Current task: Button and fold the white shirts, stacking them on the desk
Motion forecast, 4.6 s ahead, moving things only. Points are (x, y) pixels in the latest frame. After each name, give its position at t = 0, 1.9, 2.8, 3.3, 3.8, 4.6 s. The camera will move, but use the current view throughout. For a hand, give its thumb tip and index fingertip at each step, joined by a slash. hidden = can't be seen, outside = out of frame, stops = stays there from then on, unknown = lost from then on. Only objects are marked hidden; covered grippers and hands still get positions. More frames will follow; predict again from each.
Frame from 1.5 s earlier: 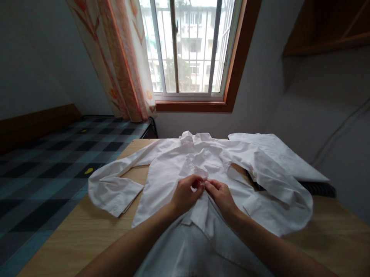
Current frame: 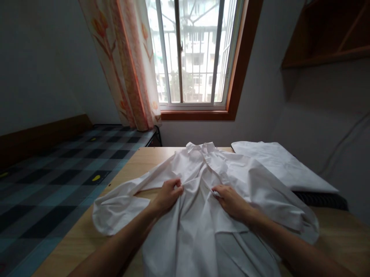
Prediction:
white long-sleeved shirt: (199, 204) (130, 172) (144, 158) (151, 162) (147, 167) (133, 185)
white long-sleeved shirt: (280, 165) (280, 165) (280, 165) (280, 165) (275, 165) (230, 193)
left hand: (183, 187)/(178, 191) (136, 148)/(132, 147) (166, 158)/(159, 147) (161, 155)/(151, 147) unknown
right hand: (217, 197)/(210, 193) (201, 205)/(199, 186) (199, 210)/(196, 193) (203, 200)/(201, 187) (265, 163)/(275, 157) (240, 223)/(243, 230)

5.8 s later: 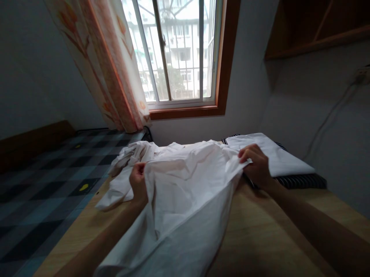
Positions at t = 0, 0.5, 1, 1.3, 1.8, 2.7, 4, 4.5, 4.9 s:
white long-sleeved shirt: (185, 196) (198, 198) (202, 202) (199, 201) (198, 201) (203, 207) (210, 203) (205, 205) (206, 200)
left hand: (146, 164)/(146, 166) (149, 172)/(145, 168) (181, 183)/(182, 187) (127, 158)/(123, 157) (164, 171)/(159, 166) (193, 191)/(189, 183) (199, 248)/(194, 230) (194, 178)/(193, 182) (195, 175)/(196, 177)
right hand: (244, 160)/(245, 165) (272, 168)/(262, 160) (238, 195)/(233, 199) (288, 171)/(280, 168) (250, 168)/(252, 162) (229, 189)/(232, 195) (247, 224)/(236, 208) (198, 175)/(197, 176) (200, 171)/(199, 172)

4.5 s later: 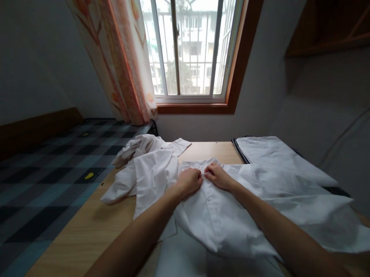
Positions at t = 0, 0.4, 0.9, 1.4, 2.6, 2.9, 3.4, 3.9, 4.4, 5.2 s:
white long-sleeved shirt: (214, 208) (215, 204) (216, 204) (215, 205) (216, 207) (215, 207) (215, 207) (215, 206) (216, 199) (213, 199)
left hand: (202, 178)/(200, 181) (204, 175)/(205, 177) (204, 172)/(202, 175) (206, 172)/(202, 174) (204, 173)/(207, 177) (205, 175)/(210, 179) (206, 173)/(207, 174) (201, 170)/(202, 174) (207, 156)/(204, 158) (213, 172)/(208, 171)
right hand: (206, 174)/(205, 175) (208, 170)/(208, 171) (206, 173)/(206, 173) (206, 172)/(206, 174) (206, 171)/(205, 174) (207, 169)/(206, 175) (208, 169)/(207, 173) (214, 164)/(212, 168) (221, 136)/(219, 140) (211, 170)/(211, 172)

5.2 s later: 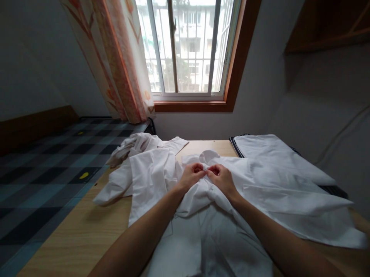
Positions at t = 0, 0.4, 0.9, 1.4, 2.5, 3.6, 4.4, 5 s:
left hand: (209, 173)/(204, 172) (208, 172)/(206, 171) (209, 172)/(207, 172) (207, 177)/(206, 171) (211, 190)/(212, 182) (207, 179)/(208, 177) (214, 171)/(209, 170) (211, 169)/(211, 170)
right hand: (207, 171)/(208, 172) (208, 170)/(208, 172) (210, 171)/(210, 173) (207, 172)/(206, 175) (223, 183)/(217, 170) (220, 170)/(220, 160) (227, 166)/(226, 158) (215, 171)/(214, 170)

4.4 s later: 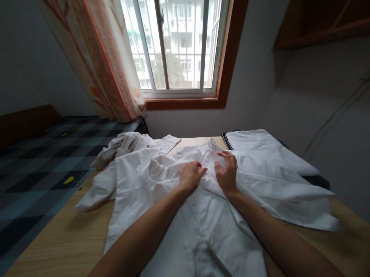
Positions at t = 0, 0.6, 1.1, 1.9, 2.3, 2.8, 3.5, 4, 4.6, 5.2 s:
left hand: (205, 168)/(201, 167) (203, 167)/(203, 167) (206, 170)/(202, 170) (207, 171)/(205, 168) (205, 170)/(205, 167) (205, 171)/(205, 167) (203, 177)/(199, 178) (200, 179)/(199, 181) (203, 181)/(200, 182) (201, 178)/(203, 181)
right hand: (218, 162)/(217, 155) (207, 168)/(205, 167) (206, 168)/(205, 169) (207, 166)/(205, 169) (207, 166)/(206, 169) (206, 168)/(205, 169) (210, 147)/(209, 148) (205, 180)/(203, 178) (203, 179)/(203, 181) (205, 178)/(205, 180)

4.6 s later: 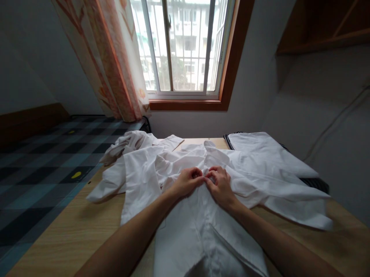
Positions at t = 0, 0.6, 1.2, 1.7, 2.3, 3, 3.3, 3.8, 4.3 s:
white long-sleeved shirt: (205, 197) (205, 198) (205, 198) (206, 194) (205, 189) (207, 197) (208, 197) (206, 190) (206, 188)
left hand: (205, 179)/(202, 180) (204, 176)/(205, 179) (207, 178)/(204, 175) (196, 167)/(193, 166) (206, 183)/(204, 182) (184, 204)/(176, 204) (211, 208)/(207, 208) (207, 186)/(206, 189) (207, 189)/(206, 188)
right hand: (205, 177)/(205, 179) (208, 176)/(207, 178) (208, 175)/(206, 178) (219, 163)/(217, 165) (207, 206)/(201, 190) (274, 197)/(260, 198) (221, 213)/(218, 212) (210, 192)/(209, 194) (210, 190)/(210, 194)

